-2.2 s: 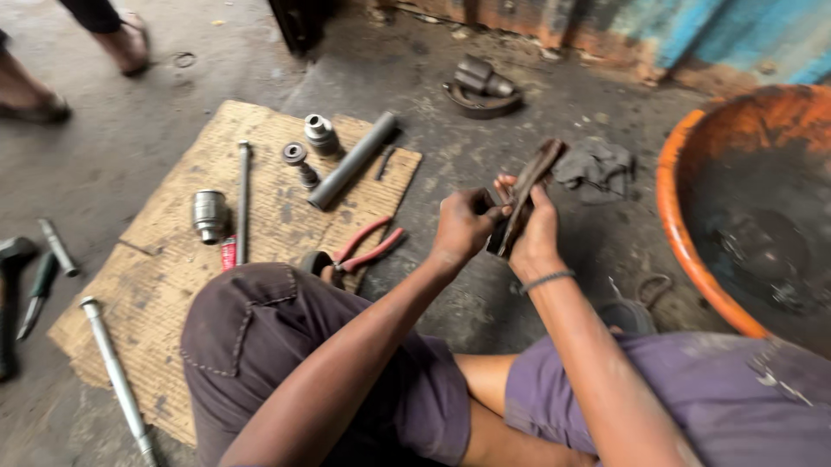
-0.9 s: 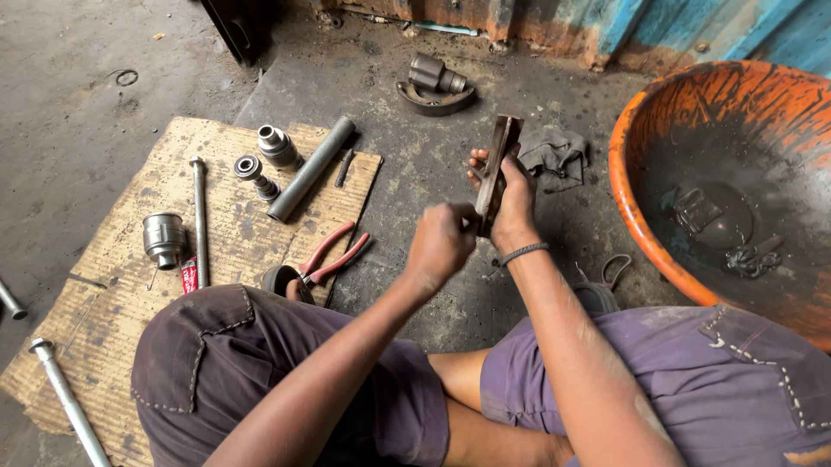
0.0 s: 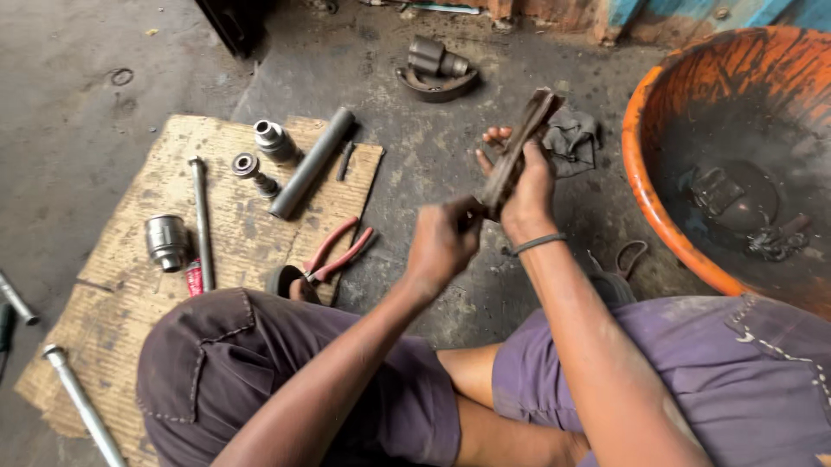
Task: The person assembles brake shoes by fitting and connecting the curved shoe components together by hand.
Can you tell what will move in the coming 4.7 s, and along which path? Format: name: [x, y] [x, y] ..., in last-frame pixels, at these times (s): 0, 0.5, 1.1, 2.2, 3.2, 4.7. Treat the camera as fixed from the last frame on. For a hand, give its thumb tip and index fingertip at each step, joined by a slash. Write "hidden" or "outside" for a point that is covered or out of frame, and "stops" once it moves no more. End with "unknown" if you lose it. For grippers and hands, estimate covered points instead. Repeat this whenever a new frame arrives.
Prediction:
curved rusty metal brake shoe: [515, 152] [529, 143] [517, 144] [502, 157] [544, 135] [513, 138]
small dark piece of sandpaper: [471, 211] [447, 187] [480, 204] [476, 208] [453, 189] [488, 198]
left hand: [477, 212]/[483, 207] [453, 197]/[456, 184] [473, 217]/[491, 194] [473, 219]/[486, 200] [445, 196]/[461, 181] [479, 217]/[483, 204]
right hand: [520, 133]/[498, 129] [543, 125]/[518, 123] [528, 126]/[505, 124] [511, 139]/[491, 140] [565, 117]/[536, 112] [522, 129]/[498, 129]

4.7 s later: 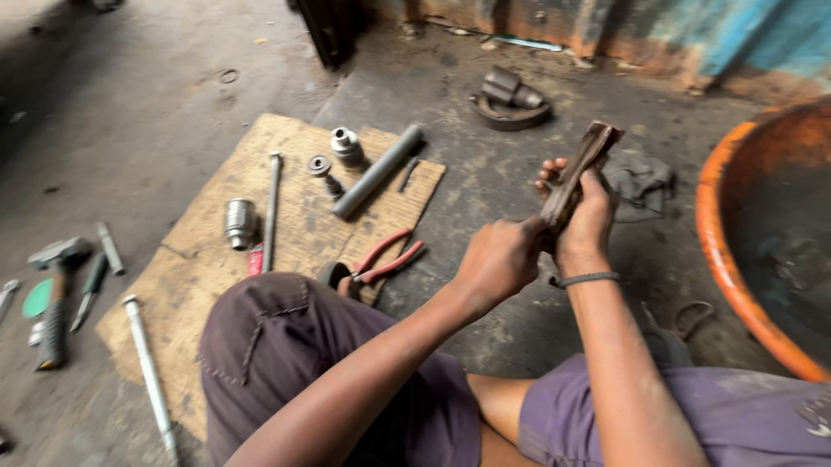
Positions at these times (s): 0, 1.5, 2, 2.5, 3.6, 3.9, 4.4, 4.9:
curved rusty metal brake shoe: [576, 179] [613, 177] [589, 182] [591, 187] [575, 187] [591, 185] [594, 186] [585, 197]
small dark piece of sandpaper: [544, 235] [513, 229] [534, 236] [541, 235] [539, 236] stops
left hand: [532, 252]/[538, 240] [503, 245]/[511, 234] [540, 246]/[553, 228] [533, 246]/[555, 228] [533, 238]/[552, 226] [538, 242]/[551, 233] [537, 243]/[549, 238] [535, 249]/[552, 240]
right hand: [587, 171]/[563, 168] [619, 170]/[593, 169] [600, 167]/[577, 168] [602, 173]/[578, 169] [589, 172]/[565, 171] [600, 171]/[576, 168] [604, 168]/[583, 164] [606, 183]/[580, 172]

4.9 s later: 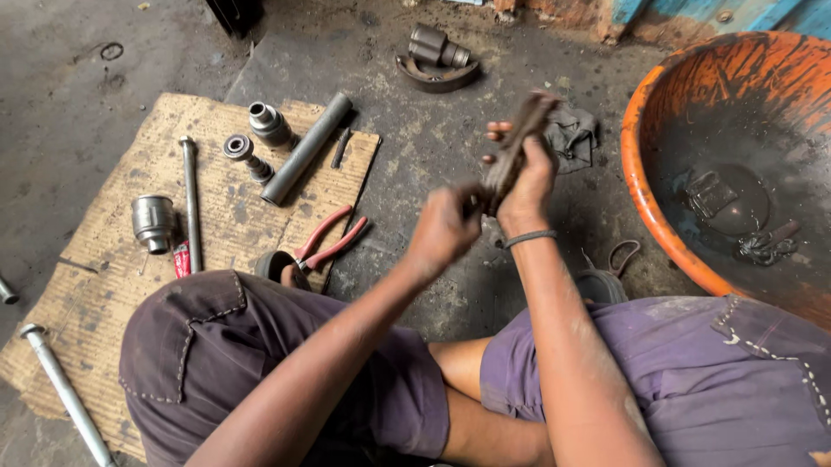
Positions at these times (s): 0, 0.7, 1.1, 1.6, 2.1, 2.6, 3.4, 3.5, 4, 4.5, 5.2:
curved rusty metal brake shoe: [514, 152] [587, 128] [568, 126] [539, 128] [524, 139] [529, 137] [536, 129] [529, 131] [516, 145] [524, 145] [565, 136]
small dark piece of sandpaper: [473, 201] [449, 217] [494, 175] [482, 209] [476, 192] [459, 186] [477, 182] [475, 181] [476, 181] [470, 197] [423, 166]
left hand: [473, 210]/[488, 199] [462, 209]/[465, 207] [487, 181]/[483, 173] [488, 210]/[490, 202] [472, 203]/[481, 197] [459, 201]/[467, 195] [479, 185]/[488, 171] [476, 187]/[484, 177] [472, 192]/[478, 179] [473, 191]/[474, 189] [431, 170]/[431, 167]
right hand: [532, 136]/[507, 128] [603, 111]/[577, 103] [593, 110]/[570, 92] [555, 116]/[527, 103] [545, 128]/[518, 118] [546, 125]/[518, 117] [546, 119]/[516, 116] [545, 122]/[516, 117] [530, 136]/[503, 128] [532, 134]/[506, 127] [581, 123]/[554, 116]

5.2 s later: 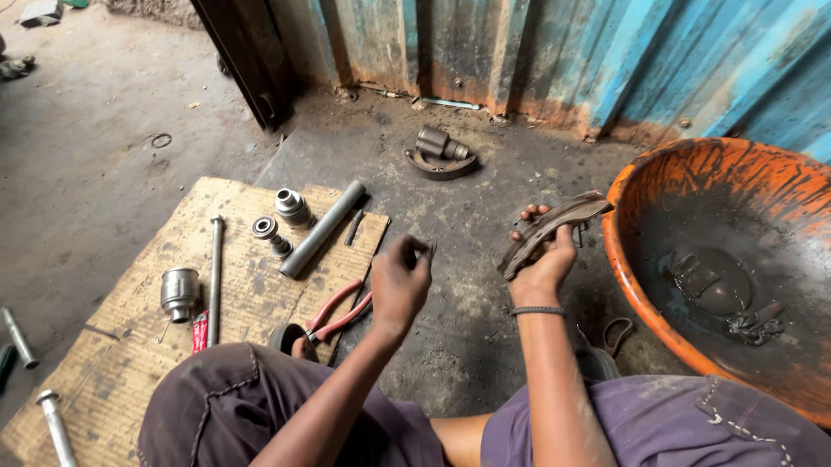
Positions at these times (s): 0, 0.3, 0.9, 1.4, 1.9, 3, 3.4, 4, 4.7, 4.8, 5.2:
curved rusty metal brake shoe: [549, 227] [518, 226] [473, 238] [467, 243] [469, 249] [455, 256] [459, 248] [455, 250] [462, 246] [460, 246] [454, 250]
small dark piece of sandpaper: [423, 253] [459, 258] [449, 258] [449, 260] [450, 277] [433, 249] [437, 257] [429, 266] [435, 262] [434, 268] [433, 260]
left hand: [430, 257]/[430, 254] [461, 259]/[457, 248] [448, 255]/[452, 248] [454, 266]/[453, 263] [452, 286]/[449, 283] [440, 259]/[433, 247] [437, 264]/[438, 254] [438, 259]/[432, 253] [440, 272]/[436, 262] [438, 272]/[435, 266] [436, 262]/[433, 259]
right hand: [562, 216]/[539, 210] [538, 217]/[512, 207] [482, 228]/[457, 225] [476, 232]/[453, 231] [474, 236]/[453, 238] [463, 245]/[442, 248] [462, 240]/[436, 240] [456, 241]/[438, 242] [468, 238]/[449, 237] [467, 236]/[447, 235] [460, 242]/[444, 243]

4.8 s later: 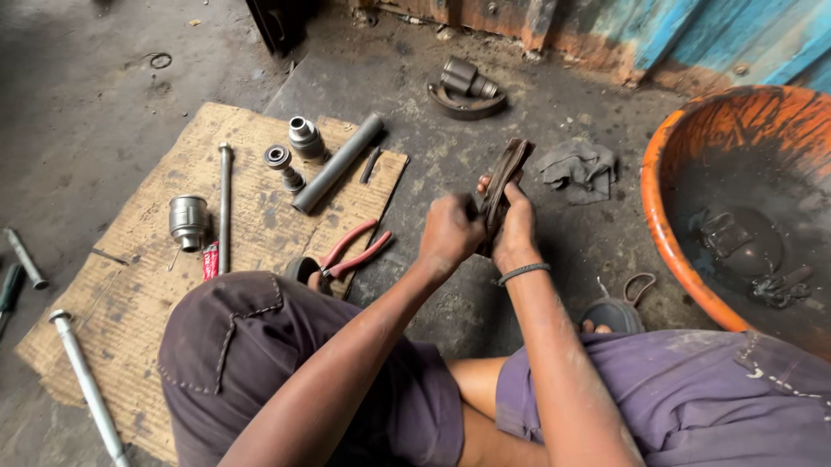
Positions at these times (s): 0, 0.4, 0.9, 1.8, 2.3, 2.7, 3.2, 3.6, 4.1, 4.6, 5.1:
small dark piece of sandpaper: [475, 210] [475, 201] [481, 193] [453, 181] [488, 204] [481, 200] [475, 206] [467, 190] [476, 181] [474, 187] [474, 202]
left hand: [479, 214]/[475, 208] [478, 204]/[475, 201] [483, 198]/[479, 195] [464, 180]/[455, 188] [487, 210]/[494, 198] [482, 209]/[480, 204] [473, 203]/[470, 198] [477, 195]/[471, 183] [483, 192]/[479, 187] [475, 202]/[472, 193] [473, 209]/[470, 193]
right hand: [509, 180]/[488, 178] [500, 186]/[483, 186] [503, 190]/[484, 187] [509, 185]/[488, 186] [502, 189]/[486, 192] [494, 193]/[480, 196] [495, 191]/[480, 197] [521, 181]/[503, 179] [501, 186]/[483, 189] [498, 189]/[482, 188] [493, 191]/[480, 192]

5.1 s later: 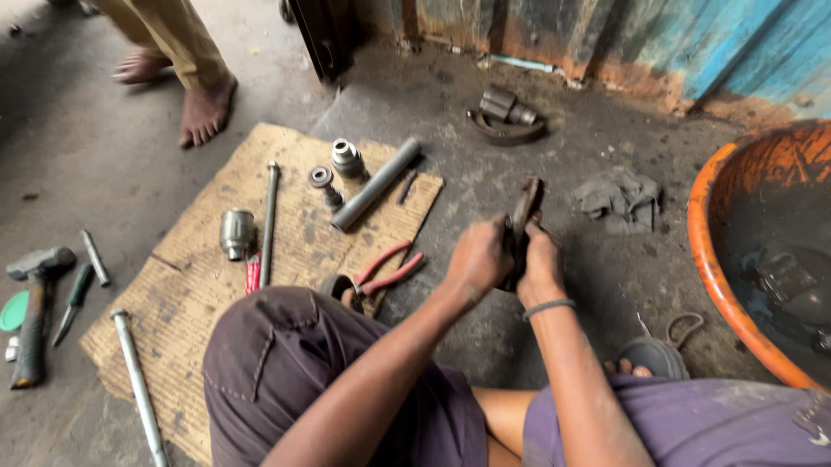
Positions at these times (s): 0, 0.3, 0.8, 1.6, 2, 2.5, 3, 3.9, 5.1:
curved rusty metal brake shoe: [522, 227] [524, 227] [541, 224] [531, 223] [521, 230] [524, 228] [529, 225] [533, 221] [518, 229]
small dark piece of sandpaper: [508, 232] [509, 231] [473, 209] [508, 225] [510, 222] [511, 219] [512, 226] [517, 221] [508, 216]
left hand: [507, 239]/[504, 223] [509, 241]/[504, 228] [486, 214]/[483, 209] [517, 228]/[511, 228] [517, 232]/[512, 229] [515, 229]/[511, 223] [512, 232]/[509, 231] [520, 229]/[517, 228] [513, 220]/[513, 214]
right hand: [527, 222]/[513, 222] [529, 221]/[513, 218] [547, 217]/[526, 223] [539, 215]/[521, 221] [536, 219]/[521, 227] [531, 221]/[518, 229] [537, 215]/[519, 231] [545, 217]/[524, 229] [535, 211]/[517, 231]

